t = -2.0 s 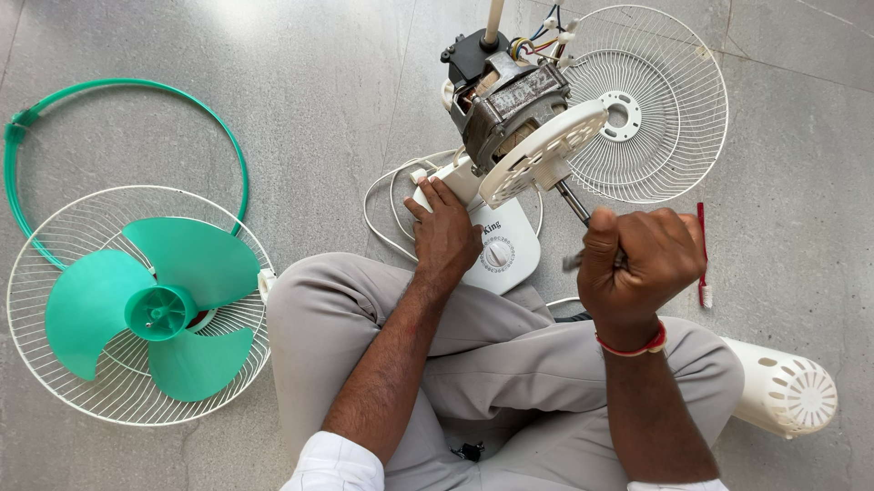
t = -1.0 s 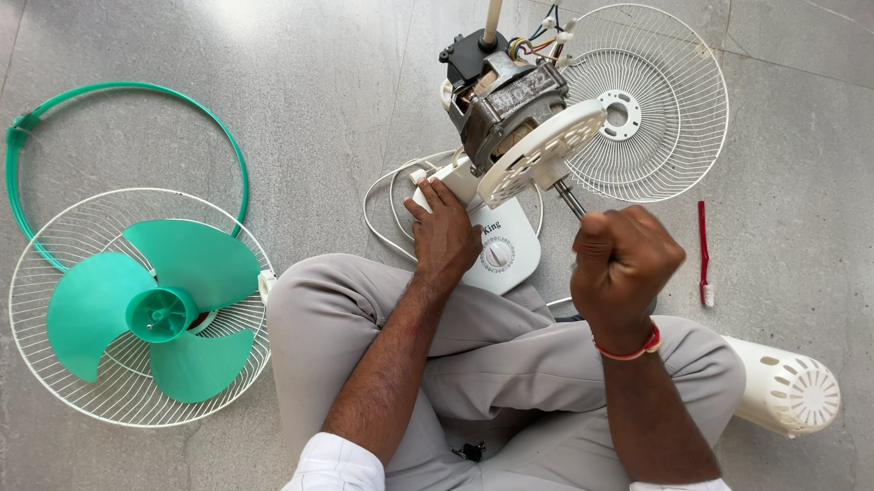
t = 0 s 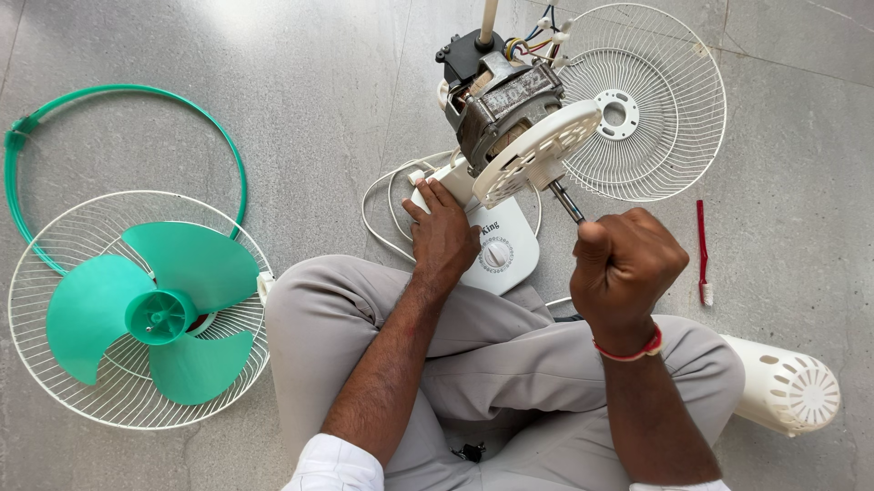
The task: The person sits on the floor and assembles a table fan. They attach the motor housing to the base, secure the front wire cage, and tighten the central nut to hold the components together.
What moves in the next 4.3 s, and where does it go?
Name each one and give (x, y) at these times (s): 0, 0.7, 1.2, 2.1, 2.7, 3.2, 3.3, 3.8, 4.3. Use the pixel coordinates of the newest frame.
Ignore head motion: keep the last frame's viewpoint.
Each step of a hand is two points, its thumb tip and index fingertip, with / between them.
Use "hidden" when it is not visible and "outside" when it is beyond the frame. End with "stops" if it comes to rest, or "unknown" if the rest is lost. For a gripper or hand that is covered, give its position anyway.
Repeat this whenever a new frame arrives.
gray-brown cleaning cloth: (609, 251) (613, 254) (591, 262) hidden hidden (612, 253) (613, 252) (616, 250) (620, 247)
right hand: (585, 221)/(589, 260) (575, 223)/(598, 246) (554, 233)/(576, 250) (595, 201)/(594, 235) (595, 209)/(595, 247) (583, 219)/(602, 236) (591, 215)/(600, 258) (592, 220)/(595, 262) (580, 234)/(598, 241)

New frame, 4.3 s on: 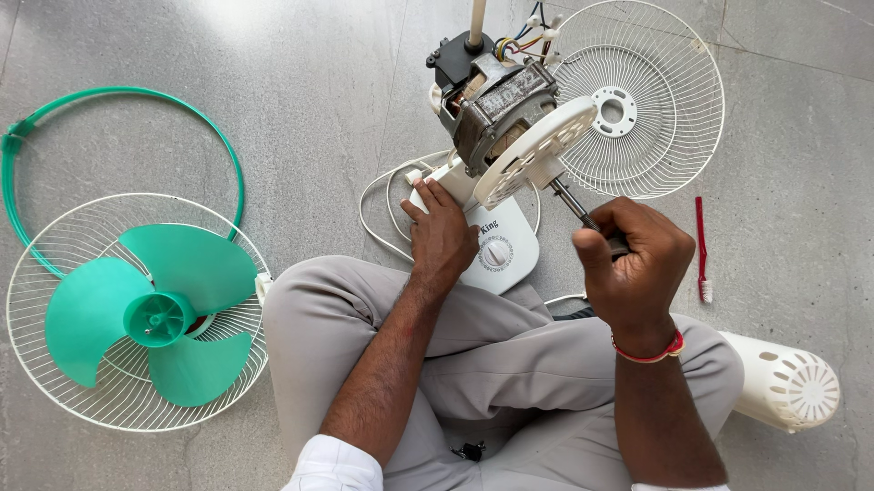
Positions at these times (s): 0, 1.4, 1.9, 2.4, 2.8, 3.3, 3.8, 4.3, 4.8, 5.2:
gray-brown cleaning cloth: (616, 245) (617, 256) (610, 253) (603, 250) (612, 248) (600, 254) (589, 260) (579, 265) (584, 264) (589, 263)
left hand: (473, 232)/(427, 182) outside (354, 122)/(382, 110) (466, 229)/(435, 204) (466, 232)/(433, 205) (467, 232)/(434, 205) (467, 233)/(435, 208) (469, 234)/(436, 208) (564, 244)/(593, 214) (571, 266)/(544, 262)
right hand: (576, 233)/(594, 239) (590, 234)/(587, 239) (590, 207)/(591, 250) (600, 258)/(592, 235) (580, 240)/(599, 240) (583, 226)/(592, 263) (590, 225)/(582, 269) (592, 223)/(579, 255) (571, 201)/(595, 194) (620, 216)/(579, 242)

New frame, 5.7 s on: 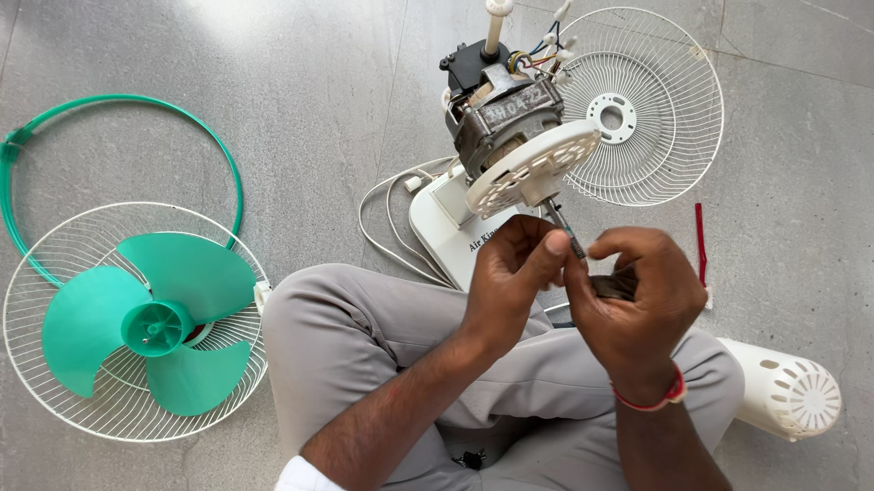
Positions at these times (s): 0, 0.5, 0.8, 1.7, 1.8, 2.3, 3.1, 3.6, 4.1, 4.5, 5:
white table fan body with motor: (504, 151) (507, 152) (508, 149) (505, 154) (502, 150) (501, 150) (504, 145) (499, 144) (498, 136) (502, 122) (446, 127)
gray-brown cleaning cloth: (615, 284) (640, 271) hidden hidden hidden hidden (619, 211) (611, 252) (506, 291) (488, 284) (488, 284)
left hand: (556, 241)/(563, 250) (573, 233)/(559, 219) (592, 238)/(589, 239) (578, 243)/(598, 195) (592, 238)/(590, 208) (594, 238)/(587, 206) (571, 267)/(564, 248) (468, 231)/(440, 226) (493, 205)/(448, 155) (482, 191)/(455, 157) (445, 158)/(436, 156)
right hand: (564, 244)/(598, 250) (634, 230)/(630, 238) (592, 194)/(595, 205) (584, 213)/(553, 209) (591, 215)/(559, 207) (562, 213)/(542, 214) (607, 198)/(618, 174) (592, 216)/(596, 219) (502, 275)/(500, 257) (494, 249)/(519, 226) (488, 276)/(470, 251)

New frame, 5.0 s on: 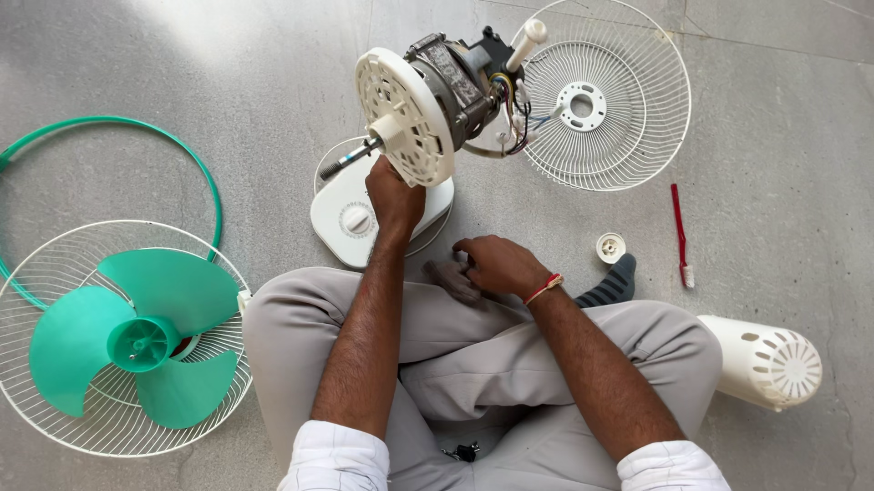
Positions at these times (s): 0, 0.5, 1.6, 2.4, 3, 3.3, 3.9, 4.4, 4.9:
white table fan body with motor: (421, 130) (454, 141) (471, 167) stops
white plastic motor cover: (762, 363) (762, 363) (482, 307) (513, 295) (520, 299) (499, 284) (532, 305) (534, 294) (527, 289)
gray-brown cleaning cloth: (452, 278) (452, 278) hidden (615, 333) (553, 311) (533, 304) hidden hidden hidden
left hand: (423, 160)/(414, 159) (433, 197)/(422, 176) (419, 252)/(478, 250) (450, 252)/(475, 239) (470, 261)/(486, 235) (456, 252)/(468, 222) (499, 297)/(469, 220) (491, 266)/(491, 234) (485, 262)/(476, 235)
right hand: (475, 272)/(457, 250) (711, 310)/(792, 270) (514, 226)/(512, 216) (610, 308)/(617, 303) (497, 304)/(493, 282) (535, 299)/(532, 275) (511, 309)/(506, 287) (499, 288)/(496, 267) (491, 291)/(492, 271)

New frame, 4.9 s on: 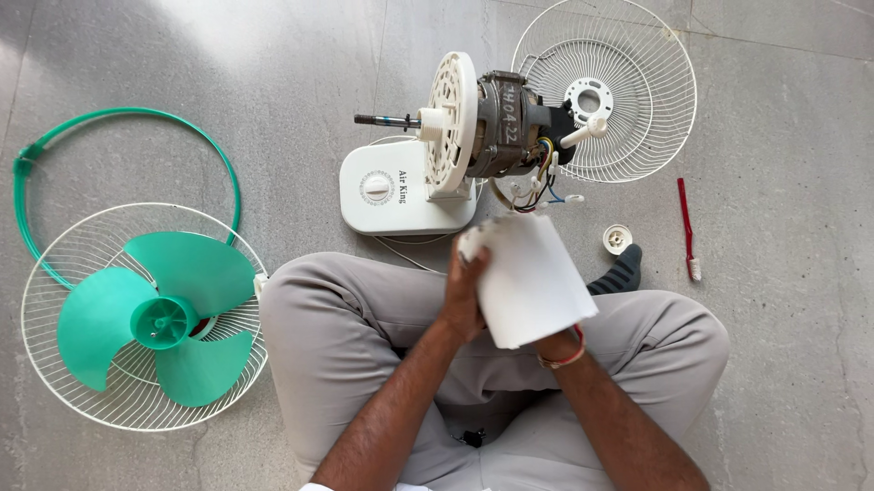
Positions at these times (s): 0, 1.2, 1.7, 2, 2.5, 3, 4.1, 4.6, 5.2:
white plastic motor cover: (527, 281) (509, 272) (527, 287) (531, 283) (534, 284) (532, 292) (538, 295) stops
gray-brown cleaning cloth: hidden hidden hidden hidden hidden (518, 342) hidden hidden (515, 314)
left hand: (485, 253)/(480, 229) (473, 247)/(459, 232) (502, 270)/(521, 254) (511, 272)/(529, 255) (504, 261)/(527, 253) (504, 266)/(530, 261) (528, 302)/(530, 272) (520, 296)/(531, 271) (517, 288)/(532, 261)
right hand: (493, 285)/(494, 265) (479, 302)/(484, 285) (514, 342)/(503, 322) (493, 304)/(491, 283) (499, 313)/(494, 290) (509, 333)/(496, 312) (496, 317)/(493, 300) (513, 332)/(512, 322) (523, 346)/(513, 340)

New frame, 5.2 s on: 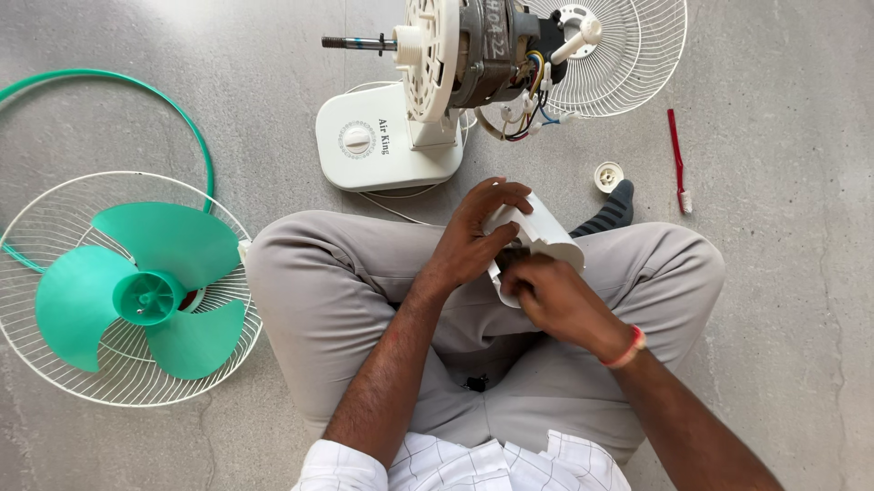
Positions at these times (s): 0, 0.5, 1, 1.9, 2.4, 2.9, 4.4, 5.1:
white table fan body with motor: (453, 79) (453, 79) (453, 79) (461, 62) (463, 60) (454, 65) (434, 70) (432, 63)
white plastic motor cover: (535, 239) (519, 234) (660, 232) (650, 81) (620, 77) (610, 82) (547, 72) (539, 69)
gray-brown cleaning cloth: (511, 259) (717, 358) hidden hidden hidden hidden hidden hidden
left hand: (512, 232)/(527, 203) (473, 205)/(489, 193) (563, 182)/(596, 184) (517, 133)/(496, 78) (519, 130)/(531, 116) (516, 121)/(516, 100) (466, 136)/(432, 66) (500, 153)/(427, 49)
right hand: (521, 290)/(510, 286) (738, 354)/(722, 344) (629, 257)/(699, 112) (657, 148)/(727, 19) (613, 147)/(675, 16) (605, 159)/(666, 30) (578, 145)/(612, 11) (538, 150)/(622, 16)

